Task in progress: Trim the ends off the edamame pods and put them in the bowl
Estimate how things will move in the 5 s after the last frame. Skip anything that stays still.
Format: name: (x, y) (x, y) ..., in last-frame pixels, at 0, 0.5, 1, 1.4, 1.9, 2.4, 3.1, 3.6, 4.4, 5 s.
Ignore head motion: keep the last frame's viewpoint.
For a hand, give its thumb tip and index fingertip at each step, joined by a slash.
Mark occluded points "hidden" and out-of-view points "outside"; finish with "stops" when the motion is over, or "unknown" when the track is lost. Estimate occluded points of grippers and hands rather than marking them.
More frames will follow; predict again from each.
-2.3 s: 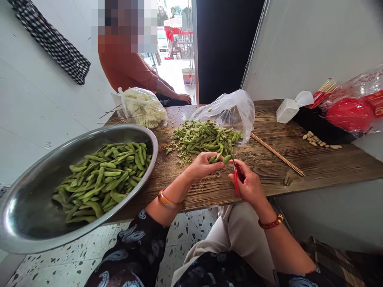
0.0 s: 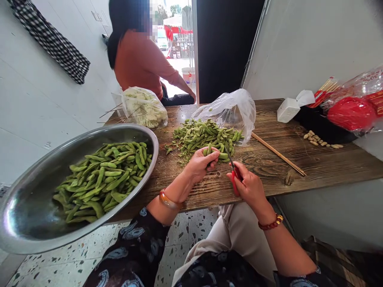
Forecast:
handful of edamame pods: (208, 150) (191, 143) (196, 145) (202, 147) (208, 150) (213, 154) (207, 148) (212, 153) (212, 154) (208, 153)
green edamame pod: hidden hidden hidden (201, 146) (220, 155) (220, 158) (219, 156) (217, 161) (217, 162) (223, 157)
left hand: (222, 153)/(218, 154) (203, 143)/(200, 143) (206, 153)/(207, 150) (208, 149)/(207, 152) (221, 153)/(219, 155) (227, 159)/(224, 160) (221, 151)/(217, 152) (225, 157)/(221, 156) (226, 158)/(221, 158) (223, 158)/(223, 155)

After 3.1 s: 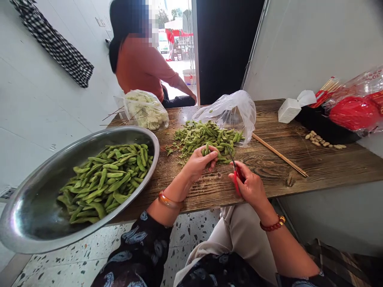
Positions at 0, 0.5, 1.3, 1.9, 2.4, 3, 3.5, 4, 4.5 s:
red-handled scissors: (235, 171) (232, 171) (232, 171) (238, 167) (238, 171) (239, 168) (242, 165) (243, 166) (240, 168)
handful of edamame pods: (206, 150) (212, 154) (212, 155) (208, 154) (172, 141) hidden hidden hidden hidden
left hand: (221, 153)/(217, 154) (225, 159)/(221, 158) (225, 160)/(221, 159) (223, 159)/(223, 156) (187, 145)/(181, 148) (175, 138)/(174, 135) (221, 160)/(222, 158) (218, 155)/(219, 158) (224, 151)/(226, 148)
right hand: (231, 175)/(232, 164) (227, 177)/(229, 165) (227, 178)/(229, 167) (234, 170)/(233, 162) (234, 174)/(233, 164) (235, 174)/(234, 163) (237, 169)/(235, 162) (237, 169)/(236, 161) (234, 172)/(235, 162)

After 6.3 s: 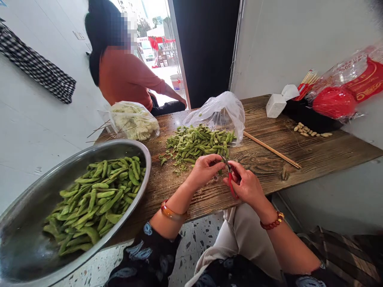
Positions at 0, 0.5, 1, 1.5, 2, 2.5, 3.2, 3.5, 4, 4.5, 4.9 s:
green edamame pod: (221, 162) (221, 164) (214, 152) (222, 158) (217, 154) hidden hidden hidden hidden hidden hidden
green edamame pod: hidden hidden hidden hidden hidden hidden (213, 153) (217, 156) (221, 162) (214, 155) (220, 158)
left hand: (227, 164)/(227, 165) (225, 163)/(224, 163) (209, 150)/(206, 150) (220, 157)/(216, 158) (213, 151)/(209, 153) (209, 154)/(209, 155) (217, 157)/(214, 153) (220, 158)/(219, 157) (224, 164)/(223, 164) (215, 154)/(211, 155) (221, 158)/(217, 160)

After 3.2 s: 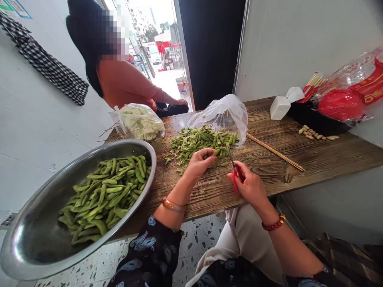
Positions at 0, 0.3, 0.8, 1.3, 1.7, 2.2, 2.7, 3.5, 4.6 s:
green edamame pod: (215, 153) (220, 156) (223, 163) (217, 155) (222, 159) (219, 158) (196, 157) hidden hidden
green edamame pod: hidden hidden hidden hidden hidden hidden hidden (215, 158) (222, 162)
left hand: (219, 157)/(217, 154) (222, 158)/(221, 157) (226, 164)/(225, 164) (218, 154)/(214, 155) (223, 158)/(220, 160) (221, 156)/(217, 159) (202, 147)/(200, 150) (213, 161)/(211, 164) (223, 165)/(222, 165)

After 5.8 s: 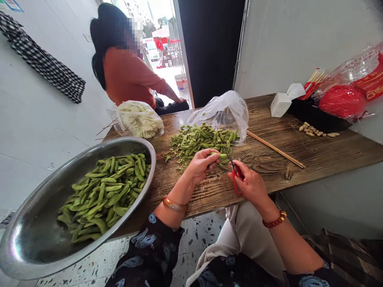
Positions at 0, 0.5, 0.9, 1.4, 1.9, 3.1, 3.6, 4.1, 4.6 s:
red-handled scissors: (234, 169) (245, 169) (242, 167) (236, 167) (234, 170) (232, 169) (232, 170) (237, 168) (242, 165)
green edamame pod: (221, 156) (208, 157) hidden hidden hidden hidden hidden hidden hidden
green edamame pod: (223, 167) (223, 167) (224, 166) (214, 156) (222, 160) (215, 160) (216, 159) hidden hidden
left hand: (221, 155)/(220, 156) (211, 147)/(209, 154) (222, 168)/(226, 166) (223, 154)/(221, 157) (227, 160)/(226, 163) (226, 159)/(222, 159) (225, 157)/(221, 158) (225, 159)/(225, 160) (221, 158)/(222, 162)
right hand: (229, 174)/(231, 164) (238, 167)/(236, 160) (236, 167)/(235, 161) (231, 171)/(232, 161) (228, 175)/(229, 163) (227, 176)/(229, 164) (229, 174)/(230, 164) unknown

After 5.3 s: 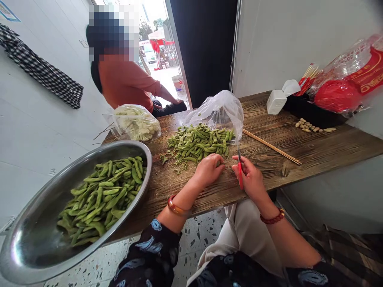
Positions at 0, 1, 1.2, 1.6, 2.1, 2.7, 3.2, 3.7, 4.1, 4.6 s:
red-handled scissors: (240, 164) (228, 170) (228, 170) (231, 169) (229, 169) stops
green edamame pod: hidden (212, 160) (211, 160) (207, 157) (209, 163) (202, 161) hidden hidden hidden hidden
green edamame pod: hidden hidden hidden hidden hidden hidden hidden hidden (203, 152) (214, 157)
left hand: (223, 166)/(222, 166) (222, 163)/(221, 165) (220, 162)/(219, 163) (215, 154)/(214, 155) (221, 158)/(219, 160) (208, 149)/(207, 152) (204, 155)/(206, 154) (206, 157)/(208, 159) (208, 151)/(208, 152) (220, 158)/(219, 161)
right hand: (232, 166)/(232, 159) (224, 176)/(224, 163) (224, 175)/(225, 164) (225, 172)/(227, 161) (223, 175)/(225, 163) (225, 173)/(227, 162) (225, 172)/(228, 162) (225, 173)/(227, 163) (225, 173)/(227, 162) (223, 175)/(224, 162)

